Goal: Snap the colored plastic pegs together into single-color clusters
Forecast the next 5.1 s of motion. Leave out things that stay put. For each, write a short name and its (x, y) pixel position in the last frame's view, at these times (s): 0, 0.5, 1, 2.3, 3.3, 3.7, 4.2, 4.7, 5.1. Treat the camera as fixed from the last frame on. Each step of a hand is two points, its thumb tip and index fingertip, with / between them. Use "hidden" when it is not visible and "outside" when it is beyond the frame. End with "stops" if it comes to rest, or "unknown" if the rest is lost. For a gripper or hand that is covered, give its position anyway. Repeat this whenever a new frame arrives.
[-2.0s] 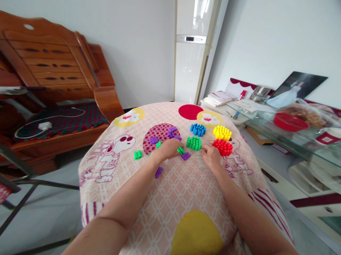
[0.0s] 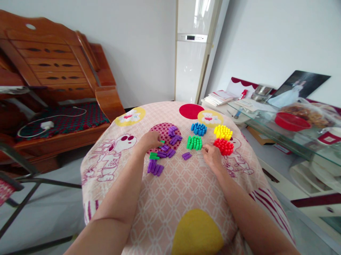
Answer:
green plastic peg: (163, 142) (195, 143) (206, 140) hidden hidden hidden hidden hidden hidden
green plastic peg: (154, 156) (154, 156) (154, 156) (176, 158) (186, 151) (196, 147) hidden hidden hidden
green plastic peg: (139, 154) (139, 154) (139, 154) (139, 154) (139, 154) (139, 154) (138, 157) (181, 145) (188, 146)
purple plastic peg: hidden hidden hidden (183, 156) (182, 177) stops
left hand: (161, 144)/(159, 142) (192, 148)/(194, 145) (162, 147)/(165, 141) (172, 161)/(175, 159) (184, 156)/(184, 151) (149, 140)/(147, 141) (141, 154)/(139, 154) (179, 144)/(181, 142) (187, 146)/(188, 145)
right hand: (204, 149)/(201, 150) (196, 148)/(195, 145) (207, 141)/(206, 143) (183, 160)/(182, 160) (188, 153)/(188, 156) (197, 148)/(197, 149) (200, 146)/(199, 146) (204, 145)/(201, 145) (203, 146)/(200, 145)

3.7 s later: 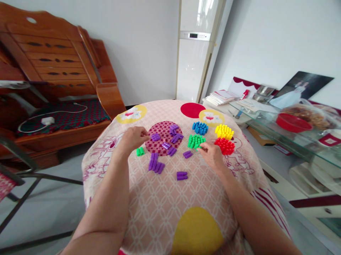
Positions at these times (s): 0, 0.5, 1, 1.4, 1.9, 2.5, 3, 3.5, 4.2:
green plastic peg: (140, 152) (139, 154) (182, 143) (189, 144) (190, 145) hidden hidden hidden hidden
purple plastic peg: (188, 154) (188, 154) (188, 154) (188, 154) (188, 154) (188, 154) (185, 171) (186, 176) (186, 176)
purple plastic peg: hidden hidden hidden hidden hidden hidden hidden (158, 153) (197, 164)
left hand: (151, 137)/(148, 138) (142, 152)/(140, 151) (181, 142)/(182, 140) (188, 144)/(189, 143) (179, 128)/(179, 124) (172, 149)/(176, 145) (158, 145)/(163, 143) (161, 158)/(163, 152) (192, 170)/(202, 157)
right hand: (198, 147)/(198, 148) (201, 145)/(200, 145) (205, 144)/(202, 144) (205, 144)/(202, 144) (206, 145)/(202, 144) (197, 151)/(193, 148) (184, 166)/(185, 167) (202, 168)/(199, 169) (198, 168)/(194, 163)

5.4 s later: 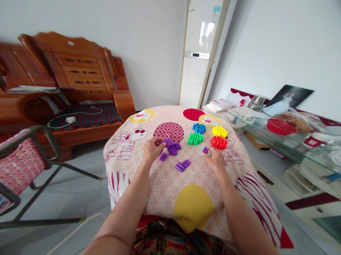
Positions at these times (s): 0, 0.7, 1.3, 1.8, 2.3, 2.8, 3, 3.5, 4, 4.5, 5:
purple plastic peg: (159, 142) (193, 148) (201, 151) (203, 151) (203, 151) hidden hidden hidden hidden hidden hidden
purple plastic peg: hidden (166, 141) (166, 141) (166, 141) (170, 134) (198, 147) (200, 149) (201, 150) hidden hidden hidden
purple plastic peg: hidden hidden hidden hidden hidden hidden hidden hidden (187, 142) (197, 148) (199, 149)
left hand: (165, 144)/(164, 142) (191, 151)/(194, 148) (199, 156)/(203, 153) (179, 140)/(182, 136) (171, 136)/(173, 131) (199, 151)/(201, 146) (198, 153)/(202, 147) (184, 143)/(186, 136) (187, 142)/(188, 140) (197, 153)/(198, 145) (187, 148)/(191, 140)

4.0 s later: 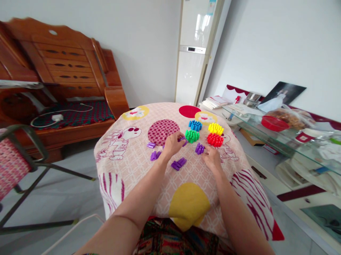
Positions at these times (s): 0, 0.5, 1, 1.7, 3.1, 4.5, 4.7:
purple plastic peg: (182, 140) (193, 146) (195, 147) (195, 147) hidden hidden hidden
purple plastic peg: (159, 154) (159, 154) (159, 154) (159, 154) (159, 154) (160, 154) (162, 147)
left hand: (183, 140)/(184, 138) (193, 151)/(193, 142) (183, 145)/(187, 138) (176, 154)/(178, 151) (167, 146)/(168, 146) (159, 157)/(163, 153) (162, 152)/(166, 148)

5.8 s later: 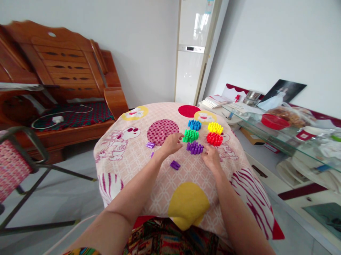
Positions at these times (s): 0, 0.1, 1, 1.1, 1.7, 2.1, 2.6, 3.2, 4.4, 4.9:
purple plastic peg: (175, 165) (175, 165) (175, 165) (175, 165) (175, 165) (175, 165) (175, 165) (175, 165) (179, 163) (200, 148)
purple plastic peg: (150, 145) (150, 145) (189, 147) (188, 147) (187, 150) hidden hidden hidden hidden hidden
purple plastic peg: (167, 151) (167, 151) (167, 151) (167, 151) (168, 150) (181, 140) (190, 140) (191, 140) (191, 144) hidden
left hand: (180, 144)/(184, 138) (170, 141)/(172, 137) (186, 150)/(191, 149) (186, 149)/(190, 148) (166, 152)/(168, 150) (179, 141)/(184, 140) (186, 140)/(194, 140) (187, 140)/(196, 139) (178, 165)/(179, 163) (196, 152)/(196, 153)

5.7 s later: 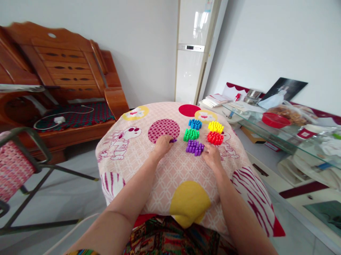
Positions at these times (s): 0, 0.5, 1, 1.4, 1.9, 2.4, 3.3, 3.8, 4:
purple plastic peg: (173, 140) (187, 150) (188, 149) (188, 149) hidden hidden hidden hidden hidden
purple plastic peg: (155, 155) (155, 155) (155, 155) (155, 155) (163, 151) (179, 140) (185, 145) stops
left hand: (172, 144)/(173, 143) (187, 152)/(189, 152) (188, 150)/(188, 148) (156, 149)/(155, 148) (164, 158)/(165, 151) (180, 144)/(180, 143) (182, 144)/(185, 144) (179, 143)/(182, 143) (179, 144)/(182, 143)

